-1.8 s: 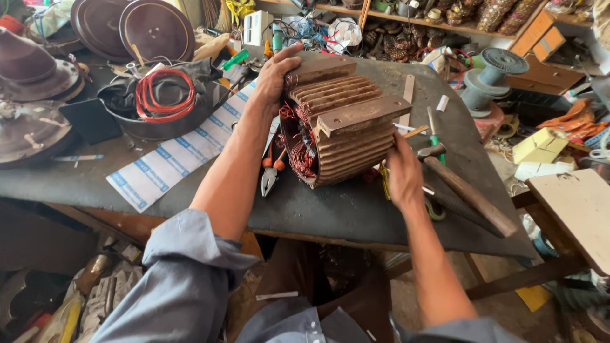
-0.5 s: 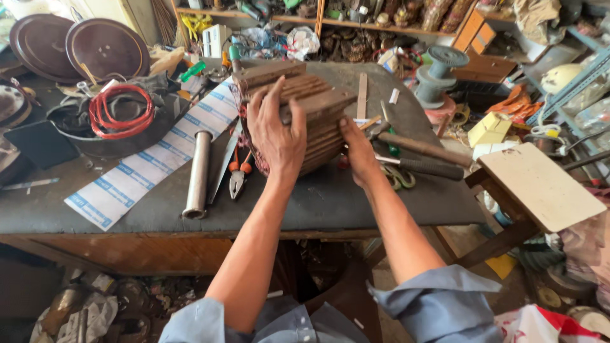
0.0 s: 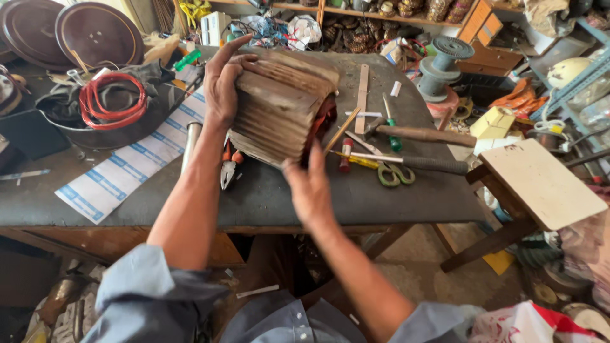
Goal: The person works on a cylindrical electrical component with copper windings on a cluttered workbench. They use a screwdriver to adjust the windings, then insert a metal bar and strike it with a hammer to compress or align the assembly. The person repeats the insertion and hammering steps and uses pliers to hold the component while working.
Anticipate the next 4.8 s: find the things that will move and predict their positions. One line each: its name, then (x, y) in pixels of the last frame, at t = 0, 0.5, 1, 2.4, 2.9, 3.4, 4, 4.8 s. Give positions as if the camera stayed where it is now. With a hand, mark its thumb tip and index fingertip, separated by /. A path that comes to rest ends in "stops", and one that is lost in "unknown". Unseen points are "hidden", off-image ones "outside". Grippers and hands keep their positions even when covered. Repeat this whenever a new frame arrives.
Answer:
thin tapered wooden stick: (341, 131) (341, 131) (341, 131) (341, 131) (341, 131) (341, 131) (341, 131) (319, 156)
left hand: (233, 69)/(245, 36) (224, 75)/(219, 47) (207, 53)/(217, 30) (206, 62)/(206, 48) (211, 60)/(211, 47) (212, 64)/(212, 49) (211, 65)/(210, 50) (209, 63)/(207, 49)
right hand: (287, 160)/(312, 134) (271, 185)/(310, 145) (227, 197)/(253, 148) (303, 189)/(296, 175) (352, 174)/(356, 156) (336, 178)/(349, 154) (352, 147)/(353, 143) (328, 130)/(326, 115)

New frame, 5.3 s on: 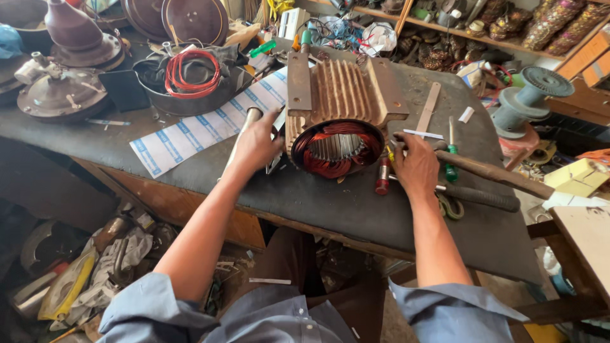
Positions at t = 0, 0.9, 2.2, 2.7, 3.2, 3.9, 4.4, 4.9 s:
flanged steel pipe: (242, 141) (234, 146) (334, 291) (328, 290) (339, 289) (347, 300) (308, 271) (279, 259)
flat steel bar: (278, 124) (278, 124) (251, 132) (244, 141) (208, 195) (198, 230) (224, 261) (235, 273)
left hand: (281, 138)/(272, 108) (240, 149)/(223, 111) (260, 173)/(251, 134) (251, 154)/(235, 113) (225, 214)/(232, 195) (219, 244)/(247, 243) (272, 295)/(281, 284) (290, 293)/(293, 275)
right hand: (398, 145)/(399, 133) (399, 141)/(395, 132) (338, 283)/(331, 278) (335, 288)/(324, 281) (348, 286)/(332, 283) (349, 287)/(338, 284) (281, 257)/(292, 236) (256, 265)/(271, 232)

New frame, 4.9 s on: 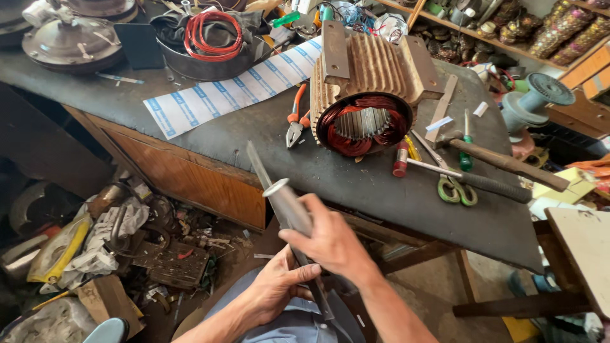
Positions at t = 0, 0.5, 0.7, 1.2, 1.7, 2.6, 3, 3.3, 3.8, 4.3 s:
flanged steel pipe: (307, 232) (450, 279) (455, 296) (457, 295) (474, 293) (479, 286) (476, 272) (473, 262) (451, 229) (408, 186)
flat steel bar: (289, 232) (316, 236) (312, 234) (355, 251) (368, 220) (381, 204) stops
left hand: (315, 265)/(315, 249) (339, 262)/(342, 252) (333, 263)/(332, 249) (362, 298)/(363, 286) (387, 241)/(392, 230) (397, 215)/(400, 210) (395, 214)/(399, 211) (395, 212)/(400, 212) (394, 213)/(399, 213) (393, 213)/(393, 215)
right hand: (285, 235)/(298, 206) (431, 270)/(435, 257) (434, 280)/(441, 273) (438, 287)/(449, 277) (455, 287)/(467, 278) (457, 272)/(465, 262) (447, 255)/(462, 248) (439, 239)/(456, 230) (428, 212)/(432, 183) (386, 188)/(385, 149)

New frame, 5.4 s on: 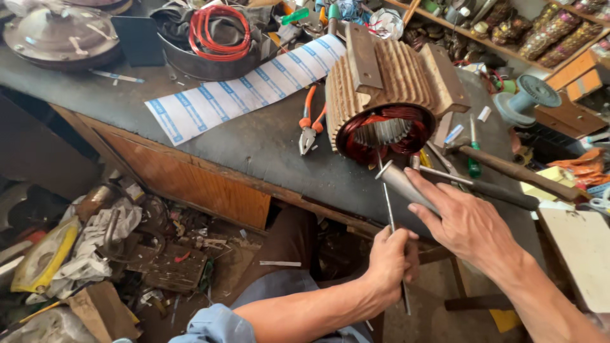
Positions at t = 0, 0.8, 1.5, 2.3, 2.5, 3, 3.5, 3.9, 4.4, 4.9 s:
flanged steel pipe: (429, 202) (435, 205) (415, 183) (428, 205) (455, 228) (457, 234) (413, 189) (447, 216) (427, 174) (419, 194)
flat steel bar: (392, 224) (388, 212) (383, 208) (385, 235) (391, 227) (389, 217) (388, 222) (388, 223) (389, 203) (388, 224)
left hand: (407, 232)/(413, 235) (403, 217)/(406, 220) (398, 218)/(401, 220) (403, 249)/(408, 249) (413, 242)/(410, 243) (406, 230)/(411, 232) (403, 231)/(409, 235) (405, 225)/(411, 228) (399, 202)/(405, 205) (401, 223)/(411, 228)
right hand: (411, 210)/(409, 165) (415, 210)/(417, 165) (404, 191)/(404, 149) (416, 207)/(423, 165) (441, 224)/(453, 186) (443, 229)/(457, 193) (402, 189)/(402, 154) (428, 214)/(436, 175) (412, 175)/(419, 134) (407, 193)/(407, 156)

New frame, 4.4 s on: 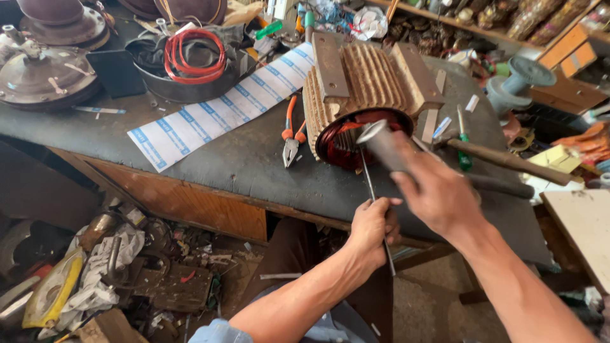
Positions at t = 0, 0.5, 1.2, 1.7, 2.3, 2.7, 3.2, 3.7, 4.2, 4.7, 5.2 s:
flanged steel pipe: (405, 173) (401, 194) (464, 268) (468, 276) (469, 257) (446, 217) (407, 182) (406, 191) (419, 173) (422, 189) (428, 194)
flat steel bar: (376, 205) (377, 226) (391, 236) (379, 231) (386, 214) (385, 213) (385, 216) (390, 230) (386, 232) (384, 233) (381, 217)
left hand: (386, 202)/(392, 205) (390, 224)/(400, 227) (426, 269)/(412, 273) (410, 251)/(401, 257) (409, 229)/(409, 230) (407, 226)/(408, 227) (406, 230)/(408, 229) (407, 238)/(410, 238) (409, 250)/(411, 249) (407, 248)/(409, 246) (391, 204)/(407, 215)
right hand: (390, 177)/(392, 134) (389, 194)/(385, 156) (454, 256)/(464, 226) (462, 266)/(470, 233) (457, 243)/(464, 208) (432, 214)/(434, 171) (390, 188)/(384, 149) (389, 191)/(383, 152) (407, 179)/(408, 132) (409, 188)/(411, 150) (414, 195)/(417, 155)

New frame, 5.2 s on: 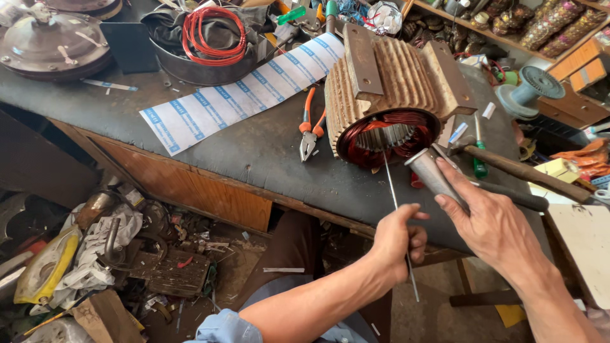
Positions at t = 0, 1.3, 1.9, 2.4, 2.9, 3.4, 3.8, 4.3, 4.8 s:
flanged steel pipe: (452, 198) (422, 182) (420, 189) (435, 207) (442, 192) (478, 248) (498, 262) (459, 174) (452, 166)
flat steel bar: (397, 217) (399, 206) (392, 210) (395, 226) (398, 232) (411, 250) (394, 246) (258, 181) (230, 193)
left hand: (409, 205)/(424, 218) (408, 197)/(410, 209) (410, 211)/(415, 212) (413, 234)/(417, 233) (414, 243)/(420, 240) (442, 296)/(448, 297) (430, 339)/(432, 342) (267, 209)/(271, 199) (232, 205)/(227, 193)
right hand: (438, 198)/(443, 158) (410, 186)/(408, 147) (408, 191)/(403, 150) (423, 206)/(426, 166) (417, 188)/(423, 142) (470, 240)/(483, 208) (487, 242)/(506, 213) (448, 172)/(455, 143) (448, 168)/(453, 147)

